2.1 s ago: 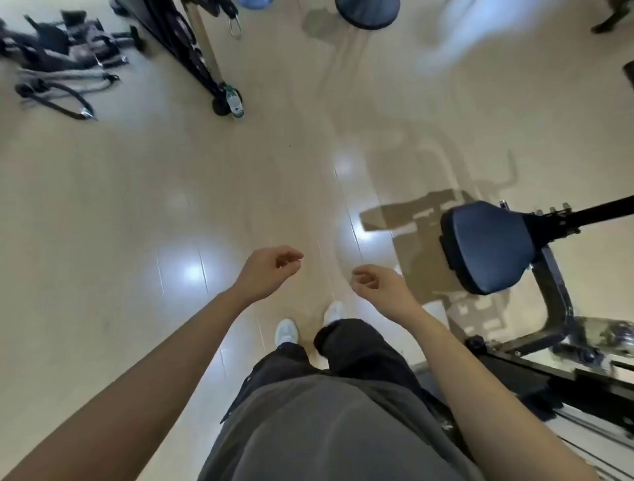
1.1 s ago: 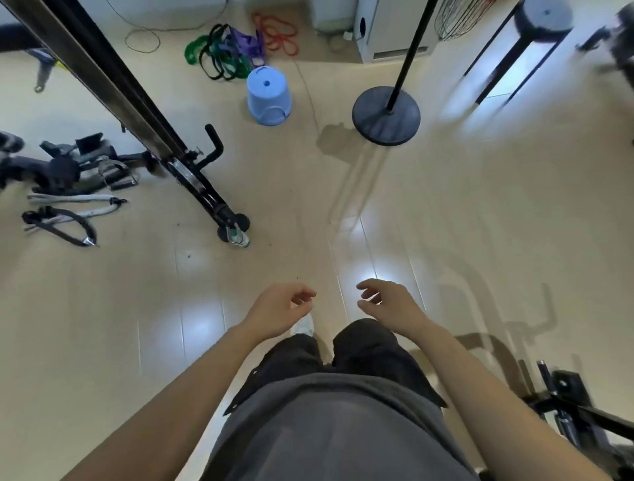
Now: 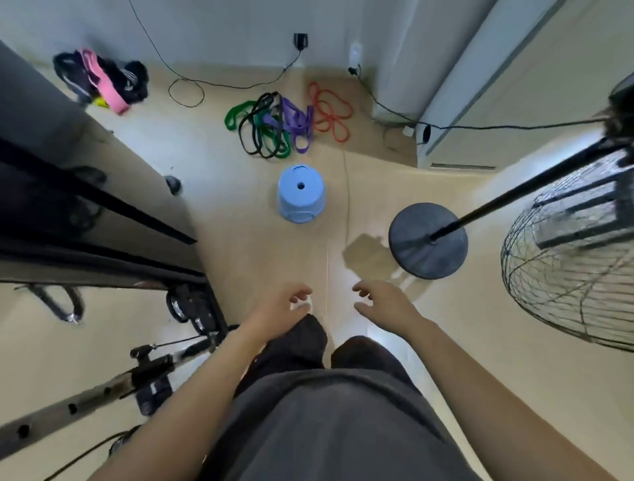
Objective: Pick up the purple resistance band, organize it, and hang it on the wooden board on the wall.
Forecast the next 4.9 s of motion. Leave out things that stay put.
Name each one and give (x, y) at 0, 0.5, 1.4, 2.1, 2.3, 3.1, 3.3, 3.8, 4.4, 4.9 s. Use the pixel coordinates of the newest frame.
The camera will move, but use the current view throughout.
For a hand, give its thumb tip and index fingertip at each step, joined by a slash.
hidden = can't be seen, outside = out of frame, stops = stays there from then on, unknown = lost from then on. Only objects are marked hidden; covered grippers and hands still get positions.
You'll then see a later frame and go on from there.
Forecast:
purple resistance band: (294, 121) (294, 121) (294, 121) (294, 121) (294, 123) (295, 76) (276, 26) (280, 43) (271, 55) (274, 53)
left hand: (308, 305)/(310, 292) (289, 152)/(290, 147) (248, 6)/(251, 16) (282, 100)/(281, 95) (283, 114)/(286, 108) (267, 38)/(262, 37) (256, 36)/(256, 31) (281, 53)/(278, 51) (258, 22)/(257, 23) (254, 40)/(251, 41)
right hand: (357, 305)/(354, 290) (343, 153)/(340, 150) (303, 7)/(302, 5) (290, 105)/(295, 103) (287, 119)/(292, 116) (291, 67)/(296, 69) (295, 24)/(294, 25) (284, 49)/(287, 47) (291, 103)/(289, 99) (306, 81)/(305, 82)

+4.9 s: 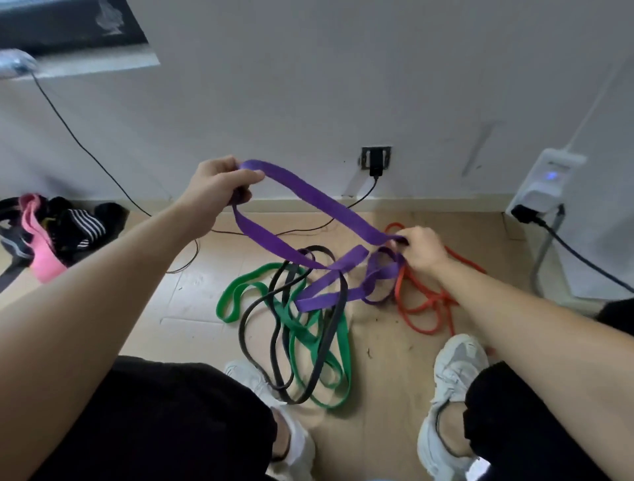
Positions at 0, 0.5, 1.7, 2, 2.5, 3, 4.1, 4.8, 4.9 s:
purple resistance band: (319, 200) (394, 116) (418, 127) (422, 114) (388, 112) (340, 166) (336, 76) (368, 60) (363, 73)
left hand: (261, 177)/(252, 181) (307, 246)/(296, 243) (410, 195)/(394, 174) (438, 174)/(414, 157) (369, 145)/(371, 129) (358, 129)/(366, 114) (328, 114)/(331, 96) (363, 105)/(364, 65) (360, 117)/(356, 86)
right hand: (398, 246)/(394, 246) (441, 22)/outside (444, 27)/(445, 5) outside (506, 57)/(509, 38) (367, 144)/(358, 102) (465, 74)/(459, 67) (382, 124)/(381, 108) (382, 107)/(382, 99)

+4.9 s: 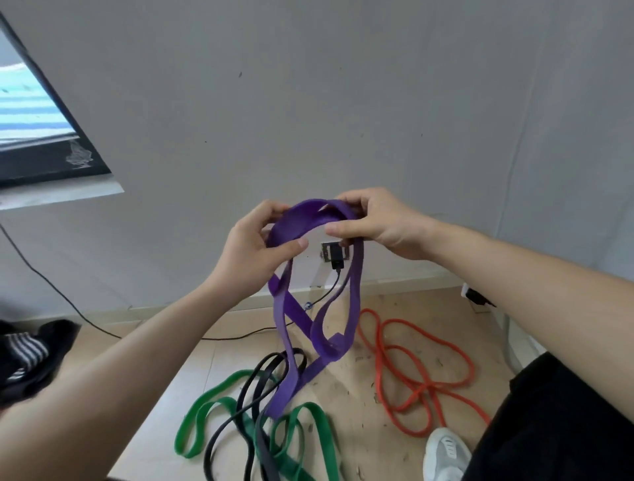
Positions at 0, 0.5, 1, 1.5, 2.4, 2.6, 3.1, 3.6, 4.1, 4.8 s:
purple resistance band: (297, 220) (310, 240) (316, 220) (316, 225) (329, 229) (347, 214) (358, 166) (353, 171) (350, 195) (310, 209)
left hand: (306, 241)/(299, 216) (310, 260)/(315, 222) (321, 246)/(323, 234) (309, 237)/(316, 220) (328, 289)/(337, 271) (338, 282)/(344, 270) (318, 266)/(330, 230) (373, 267)/(365, 235) (334, 243)/(324, 232) (335, 216)/(325, 218)
right hand: (324, 233)/(325, 222) (328, 216)/(323, 206) (351, 185)/(343, 177) (331, 275)/(326, 256) (341, 175)/(335, 169) (362, 154)/(359, 152) (371, 156)/(362, 148) (368, 151)/(353, 145) (408, 174)/(394, 166) (324, 237)/(317, 222)

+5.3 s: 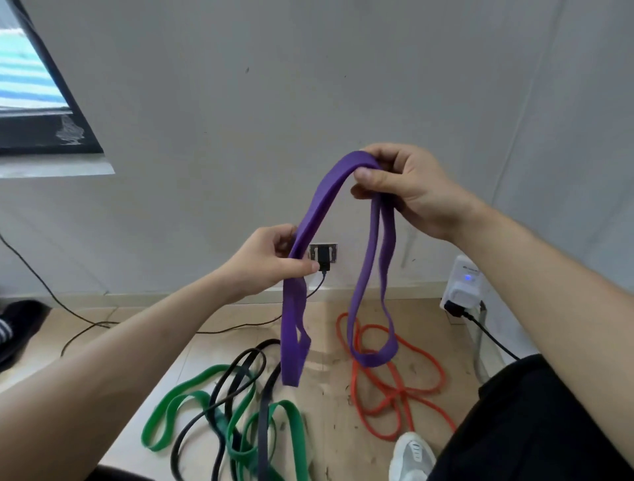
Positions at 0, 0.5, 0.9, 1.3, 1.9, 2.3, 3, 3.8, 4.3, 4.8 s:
purple resistance band: (332, 183) (324, 215) (306, 214) (316, 217) (336, 209) (331, 228) (376, 238) (367, 255) (396, 228) (407, 237)
left hand: (316, 268)/(304, 257) (321, 230)/(309, 224) (326, 225)/(318, 226) (320, 265)/(308, 254) (310, 234)/(308, 232) (324, 223)/(323, 234) (309, 259)/(305, 253) (302, 273)/(306, 259) (294, 295)/(302, 275) (262, 252)/(265, 234)
right hand: (355, 177)/(350, 170) (374, 263)/(370, 255) (314, 258)/(303, 230) (321, 230)/(314, 218) (386, 230)/(382, 219) (327, 267)/(316, 248) (343, 209)/(336, 210) (331, 200)/(325, 199) (379, 169)/(378, 173) (379, 188)/(379, 191)

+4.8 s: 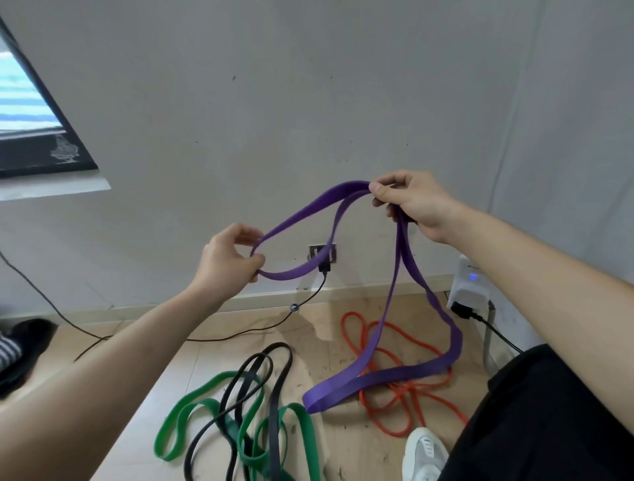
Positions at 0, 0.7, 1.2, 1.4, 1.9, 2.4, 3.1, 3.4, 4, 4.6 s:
purple resistance band: (402, 233) (355, 291) (318, 271) (314, 259) (302, 239) (306, 234) (288, 242) (273, 215) (276, 213) (263, 204)
left hand: (260, 257)/(261, 239) (326, 278)/(314, 269) (271, 213)/(267, 223) (228, 193)/(232, 204) (229, 282)/(213, 278) (247, 305)/(237, 302) (298, 261)/(293, 251) (283, 225)/(276, 227) (280, 236)/(273, 217) (259, 224)/(255, 214)
right hand: (371, 186)/(371, 189) (320, 265)/(311, 241) (325, 298)/(321, 288) (323, 295)/(330, 289) (332, 246)/(328, 241) (321, 201)/(321, 205) (293, 253)/(291, 237) (303, 269)/(301, 257) (268, 230)/(267, 202) (280, 223)/(260, 179)

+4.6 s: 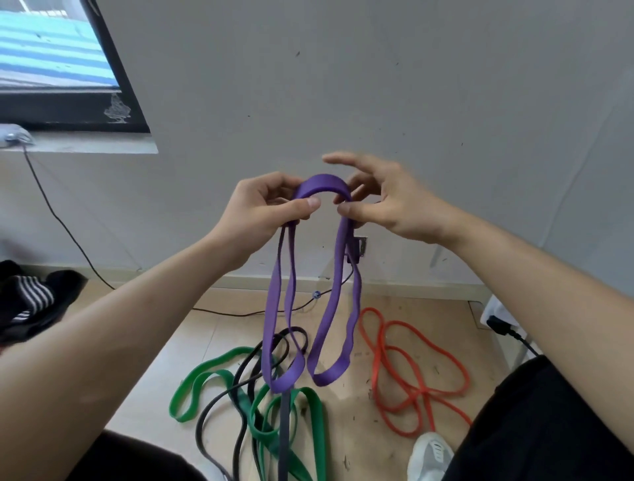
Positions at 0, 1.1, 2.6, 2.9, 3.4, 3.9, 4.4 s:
purple resistance band: (323, 184) (346, 226) (350, 229) (340, 218) (355, 185) (339, 198) (338, 107)
left hand: (317, 203)/(312, 193) (375, 268)/(365, 255) (338, 268)/(343, 247) (352, 267)/(345, 242) (347, 227)/(338, 220) (351, 212)/(346, 200) (328, 123)/(319, 104)
right hand: (338, 206)/(324, 158) (376, 158)/(376, 136) (356, 241)/(360, 229) (352, 223)/(352, 217) (413, 158)/(403, 168) (348, 239)/(336, 210) (347, 122)/(350, 97)

